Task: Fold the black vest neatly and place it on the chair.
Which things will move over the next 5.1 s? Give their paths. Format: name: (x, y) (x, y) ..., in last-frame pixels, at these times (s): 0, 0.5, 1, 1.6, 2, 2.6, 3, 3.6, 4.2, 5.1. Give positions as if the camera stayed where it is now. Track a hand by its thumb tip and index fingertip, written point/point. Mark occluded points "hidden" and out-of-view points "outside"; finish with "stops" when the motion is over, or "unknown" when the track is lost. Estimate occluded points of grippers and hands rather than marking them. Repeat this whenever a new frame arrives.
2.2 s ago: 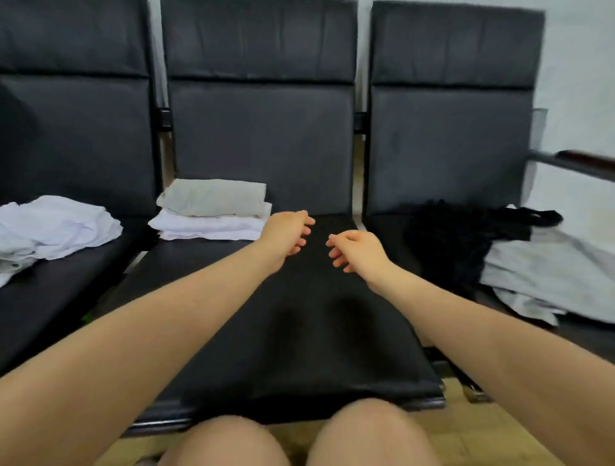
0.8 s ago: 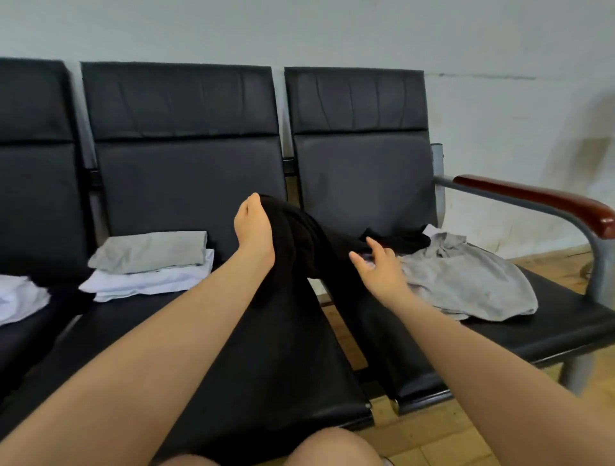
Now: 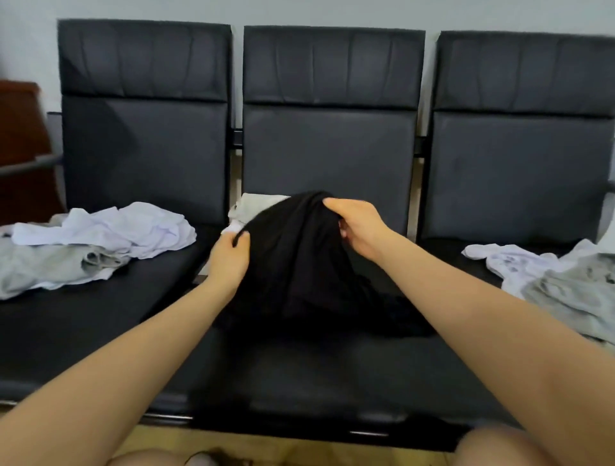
black vest: (300, 269) (333, 296) (350, 292) (326, 294) (336, 298) (346, 302) (349, 291) (329, 292) (330, 303) (354, 284)
left hand: (244, 234)/(247, 240) (330, 281)/(333, 280) (335, 302)/(322, 276) (260, 255)/(264, 264) (323, 282)/(328, 279) (346, 284)/(333, 286) (334, 258)/(337, 269) (279, 262)/(286, 259) (314, 292)/(297, 297) (313, 240)/(326, 245)
right hand: (324, 206)/(331, 211) (370, 264)/(368, 271) (382, 280)/(385, 288) (408, 277)/(401, 282) (362, 313)/(372, 306) (401, 269)/(400, 257) (421, 271)/(416, 257) (382, 275)/(381, 275) (408, 278)/(410, 281) (425, 239)/(408, 239)

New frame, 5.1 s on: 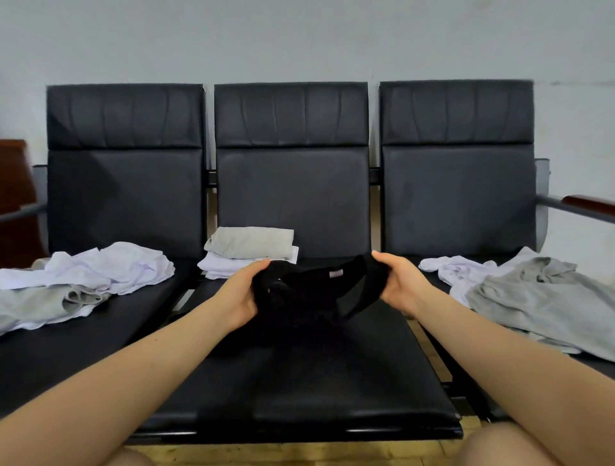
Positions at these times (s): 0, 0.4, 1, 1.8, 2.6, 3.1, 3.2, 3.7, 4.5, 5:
black vest: (309, 298) (287, 190) outside (288, 290) (282, 317) (288, 366) (288, 366) (286, 366) (283, 364) (284, 380)
left hand: (271, 262)/(282, 266) (219, 47)/(226, 55) outside (237, 200)/(231, 204) (248, 239)/(247, 242) (244, 275)/(246, 276) (240, 288)/(236, 291) (201, 314)/(198, 319) (171, 331)/(160, 344) (185, 381)/(163, 405)
right hand: (368, 254)/(356, 256) (378, 85)/(375, 78) outside (327, 201)/(336, 207) (310, 245)/(311, 246) (302, 283)/(309, 288) (300, 308)/(311, 306) (342, 299)/(341, 305) (372, 312)/(391, 327) (362, 342)/(364, 341)

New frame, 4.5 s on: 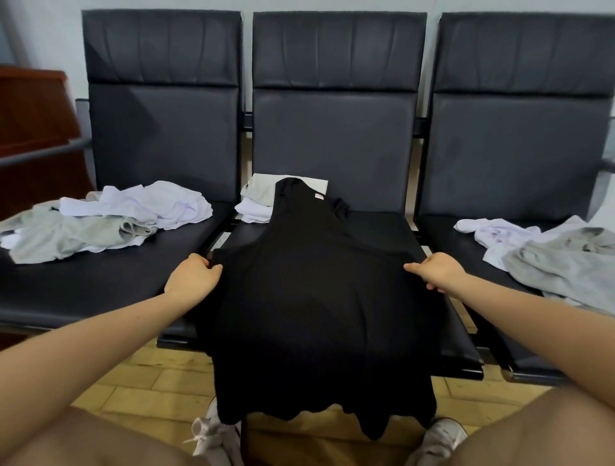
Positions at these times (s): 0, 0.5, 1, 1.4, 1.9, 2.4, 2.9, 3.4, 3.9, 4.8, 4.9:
black vest: (317, 303) (319, 316) (308, 315) (313, 322) (317, 317) (321, 307) (317, 308) (309, 284) (314, 263) (317, 318) (317, 324)
left hand: (218, 264)/(209, 274) (234, 307)/(216, 323) (159, 283)/(169, 291) (182, 292)/(179, 307) (205, 282)/(200, 297) (226, 261)/(233, 268) (259, 244)/(261, 244) (281, 203)/(287, 204) (288, 184)/(285, 191) (282, 241)/(275, 260) (279, 262)/(267, 280)
right hand: (406, 265)/(423, 280) (396, 290)/(398, 290) (407, 302)/(408, 305) (425, 306)/(445, 318) (407, 282)/(426, 298) (393, 259)/(390, 258) (378, 246)/(379, 248) (338, 219)/(341, 228) (334, 208)/(337, 213) (332, 257)/(340, 271) (335, 262)/(342, 278)

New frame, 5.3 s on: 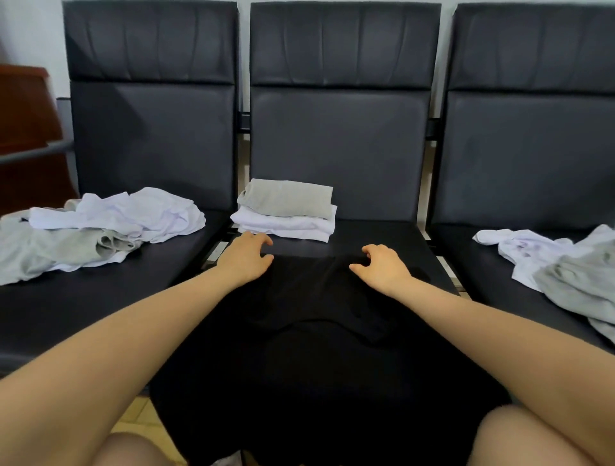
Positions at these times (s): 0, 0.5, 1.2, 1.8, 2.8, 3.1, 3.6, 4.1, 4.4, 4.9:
black vest: (322, 351) (320, 326) (326, 309) (332, 320) (322, 305) (326, 299) (334, 309) (330, 332) (334, 335) (337, 294)
left hand: (271, 255)/(269, 244) (271, 237)/(261, 244) (290, 227)/(273, 215) (322, 338)/(322, 328) (327, 376)/(321, 359) (306, 293)/(315, 303) (262, 280)/(237, 287) (241, 308)/(242, 321) (227, 290)/(228, 284) (217, 225)/(222, 230)
right hand: (350, 263)/(363, 248) (359, 241)/(368, 248) (358, 230)/(364, 221) (344, 344)/(352, 341) (349, 342)/(351, 340) (346, 362)/(355, 326) (408, 267)/(401, 278) (400, 338)/(394, 350) (435, 308)/(429, 317) (428, 244)/(442, 258)

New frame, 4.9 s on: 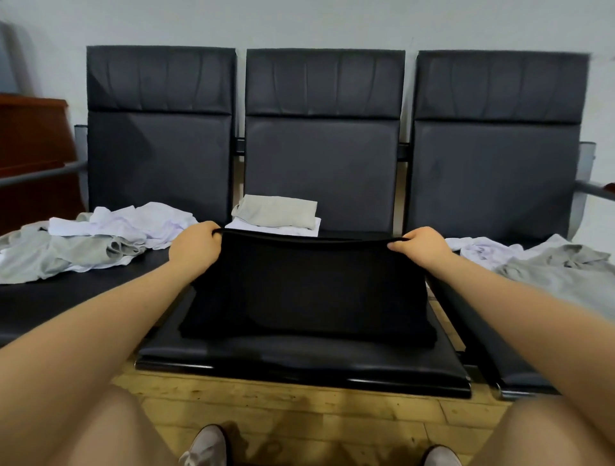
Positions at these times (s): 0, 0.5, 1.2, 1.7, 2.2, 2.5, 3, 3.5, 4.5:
black vest: (312, 286) (309, 289) (316, 287) (319, 284) (321, 284) (310, 284) (282, 285) (299, 286) (309, 291)
left hand: (212, 228)/(216, 234) (234, 232)/(235, 235) (295, 271)/(295, 271) (330, 287)/(327, 285) (327, 288)/(325, 287) (300, 270)/(305, 273) (271, 266)/(278, 277) (301, 276)/(293, 282) (270, 266)/(275, 275)
right hand: (388, 244)/(400, 256) (378, 251)/(382, 255) (372, 265)/(374, 254) (393, 285)/(413, 297) (385, 283)/(394, 289) (376, 262)/(379, 262) (307, 251)/(302, 262) (325, 280)/(339, 289) (340, 248)/(346, 252)

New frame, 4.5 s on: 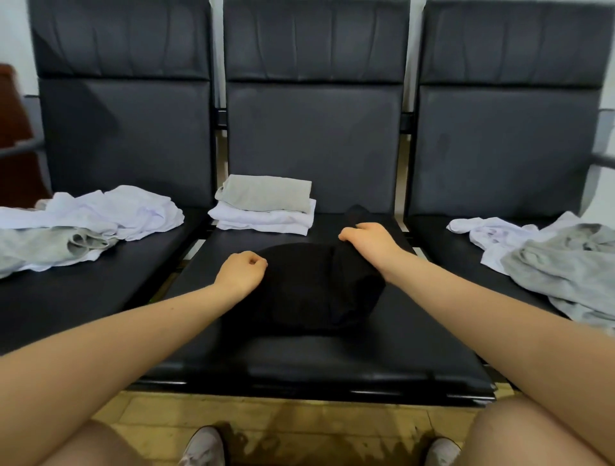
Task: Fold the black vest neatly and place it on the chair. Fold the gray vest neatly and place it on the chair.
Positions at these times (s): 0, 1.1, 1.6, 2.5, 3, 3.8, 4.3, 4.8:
black vest: (306, 286) (296, 277) (321, 264) (304, 242) (315, 242) (332, 245) (354, 220) (360, 220)
left hand: (261, 258)/(266, 267) (259, 249)/(257, 267) (292, 212)/(308, 227) (270, 197)/(283, 208) (282, 217)/(285, 215) (294, 243)/(295, 241) (332, 216)/(327, 210) (370, 223)/(369, 235)
right hand: (341, 237)/(348, 241) (301, 247)/(299, 243) (330, 236)/(322, 240) (331, 261)/(324, 259) (353, 221)/(346, 224) (356, 232)/(353, 219) (380, 213)/(388, 205) (409, 233)/(408, 239)

